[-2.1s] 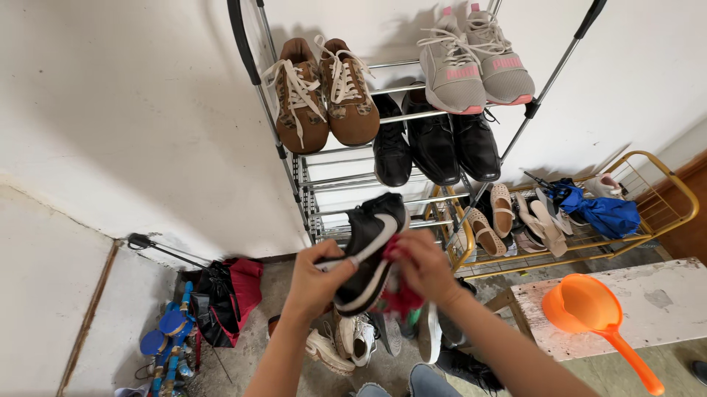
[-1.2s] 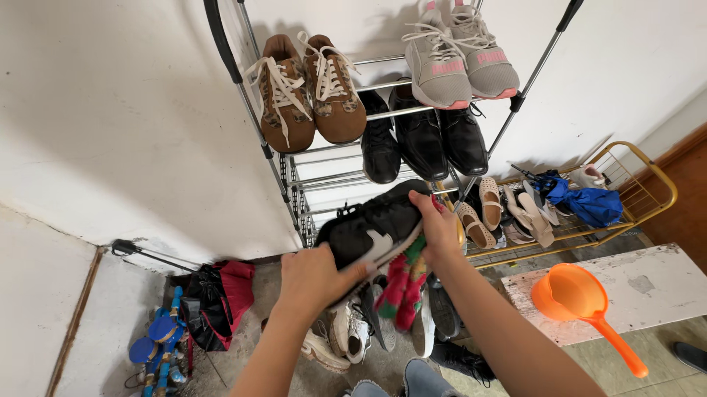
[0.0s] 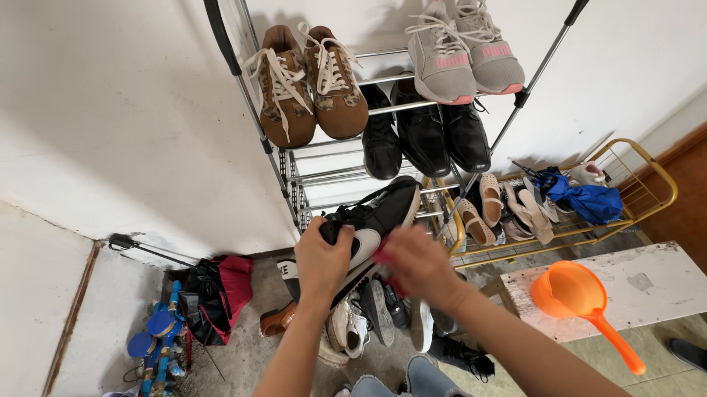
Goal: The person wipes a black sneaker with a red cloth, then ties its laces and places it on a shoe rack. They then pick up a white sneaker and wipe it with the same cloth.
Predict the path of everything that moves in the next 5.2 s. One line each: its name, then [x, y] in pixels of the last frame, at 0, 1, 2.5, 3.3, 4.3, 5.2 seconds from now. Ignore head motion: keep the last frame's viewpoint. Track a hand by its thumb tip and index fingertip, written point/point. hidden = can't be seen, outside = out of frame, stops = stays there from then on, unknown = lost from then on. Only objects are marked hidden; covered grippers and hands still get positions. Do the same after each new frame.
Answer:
black Nike sneaker with white swoosh: [359, 237] [360, 246] [357, 220] [352, 233] [297, 233] [308, 266]
red patterned cloth: [389, 265] [416, 255] [459, 199] [440, 241] [411, 265] [366, 227]
left hand: [348, 225]/[336, 234] [349, 229]/[339, 241] [357, 231]/[340, 237] [320, 220]/[343, 217] [310, 237]/[310, 229] [348, 256]/[358, 250]
right hand: [390, 247]/[391, 239] [409, 218]/[406, 209] [462, 147]/[452, 161] [421, 219]/[422, 200] [403, 244]/[390, 227] [370, 225]/[365, 215]

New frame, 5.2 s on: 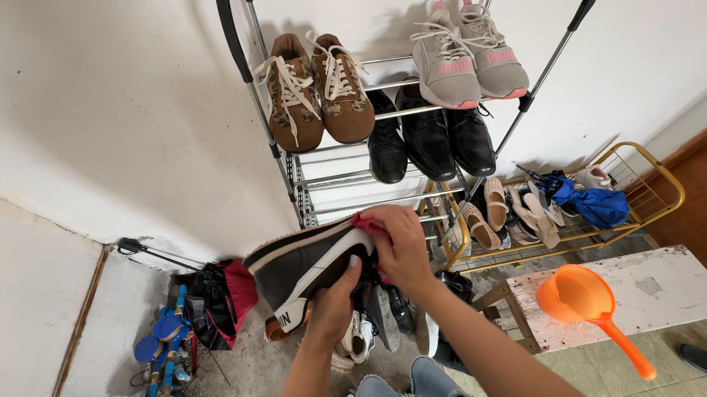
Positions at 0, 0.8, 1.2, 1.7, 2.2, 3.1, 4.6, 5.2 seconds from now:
black Nike sneaker with white swoosh: [315, 268] [327, 259] [332, 275] [301, 278] [273, 284] [245, 279] [259, 259] [319, 266]
red patterned cloth: [372, 229] [396, 221] [400, 255] [357, 231] [341, 258] [352, 220] [347, 254] [374, 252]
left hand: [355, 258]/[364, 253] [357, 255]/[370, 243] [374, 266]/[374, 252] [346, 270]/[345, 253] [313, 279]/[315, 264] [282, 279]/[282, 261] [275, 264]/[284, 251] [317, 266]/[315, 256]
right hand: [377, 227]/[372, 217] [395, 218]/[398, 204] [390, 224]/[388, 214] [358, 235]/[359, 223] [329, 247]/[323, 232] [349, 204]/[348, 197] [355, 236]/[352, 225] [369, 238]/[379, 225]

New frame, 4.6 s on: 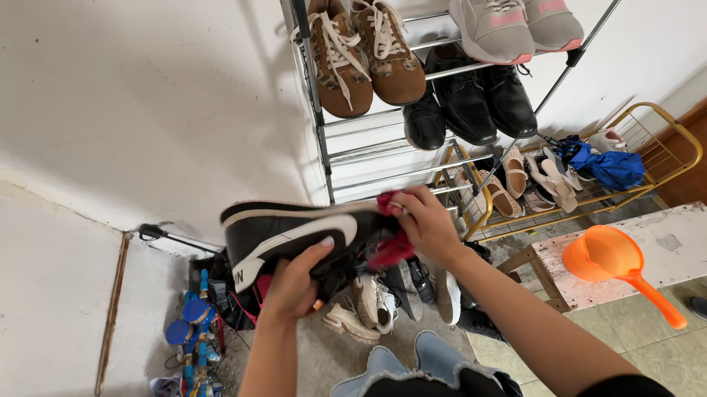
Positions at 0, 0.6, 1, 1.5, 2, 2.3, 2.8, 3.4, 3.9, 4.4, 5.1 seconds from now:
black Nike sneaker with white swoosh: [307, 239] [360, 245] [389, 256] [419, 278] [416, 246] [401, 264] [401, 247] [386, 254] [397, 264] [435, 266] [495, 232]
red patterned cloth: [391, 229] [419, 225] [462, 198] [426, 199] [438, 240] [431, 205] [428, 250] [402, 238] [488, 242] [541, 230] [551, 240]
left hand: [325, 243]/[329, 231] [360, 244]/[354, 236] [367, 206]/[366, 231] [390, 191]/[394, 221] [399, 200]/[399, 221] [369, 194]/[380, 226] [421, 216]/[415, 221] [387, 234]/[375, 249] [402, 245]/[386, 253] [455, 281]/[427, 257] [512, 260]/[488, 247]
right hand: [398, 211]/[394, 200] [414, 211]/[420, 198] [457, 206]/[466, 182] [431, 201]/[430, 181] [419, 177]/[410, 187] [439, 213]/[440, 187] [409, 198]/[400, 207] [414, 238]/[417, 214] [488, 232]/[491, 224] [547, 222]/[544, 213] [565, 239]/[566, 237]

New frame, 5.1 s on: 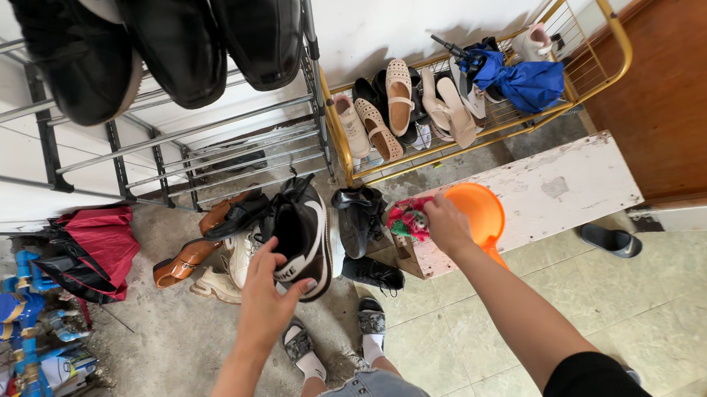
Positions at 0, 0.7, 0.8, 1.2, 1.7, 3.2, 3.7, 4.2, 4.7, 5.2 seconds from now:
black Nike sneaker with white swoosh: [298, 239] [325, 229] [329, 226] [314, 233] [226, 297] outside [18, 1] outside [41, 10] [11, 2]
red patterned cloth: [410, 218] [408, 216] [409, 217] [417, 233] stops
left hand: [310, 281]/[283, 263] [336, 268]/[317, 249] [338, 266]/[321, 244] [310, 304]/[302, 288] [120, 340]/[140, 291] outside outside outside outside outside
right hand: [427, 217]/[428, 214] [422, 247]/[410, 227] [422, 245]/[411, 225] [372, 234]/[351, 211] [274, 295]/[262, 276] outside outside outside outside outside

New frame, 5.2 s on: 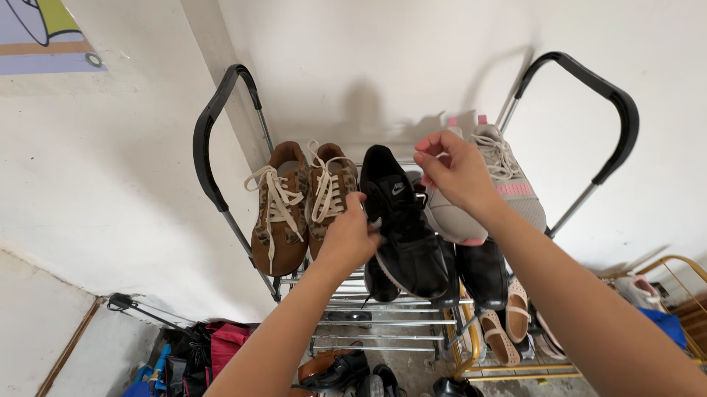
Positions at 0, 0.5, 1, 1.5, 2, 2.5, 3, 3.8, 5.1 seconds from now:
left hand: [378, 238]/[362, 199] [386, 159]/[396, 130] [383, 189]/[394, 163] [397, 188]/[391, 177] [384, 190]/[387, 178] [390, 188]/[376, 175] [410, 200]/[402, 199] [391, 170]/[387, 172] [385, 180]/[388, 166]
right hand: [421, 163]/[420, 160] [405, 200]/[403, 185] [447, 152]/[436, 155] [470, 185]/[444, 182] [419, 192]/[423, 190] [415, 189]/[413, 178] [426, 191]/[419, 177] [425, 144]/[428, 151] [417, 158]/[420, 138]

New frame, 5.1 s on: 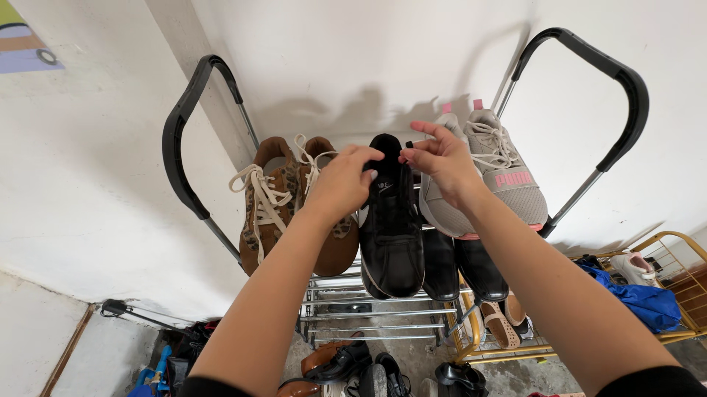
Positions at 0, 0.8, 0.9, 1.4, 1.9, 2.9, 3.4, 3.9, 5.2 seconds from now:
left hand: [375, 178]/[378, 162] [383, 180]/[380, 181] [382, 180]/[379, 181] [382, 180]/[377, 179] [380, 179]/[376, 178] [383, 179]/[386, 177] [275, 49]/[281, 57] [384, 190]/[379, 174] [386, 162]/[383, 158]
right hand: [408, 153]/[411, 131] [407, 197]/[407, 191] [407, 197]/[407, 190] [410, 185]/[409, 181] [442, 173]/[440, 177] [404, 160]/[394, 158] [394, 149]/[390, 168] [395, 174]/[391, 163] [374, 146]/[354, 110]

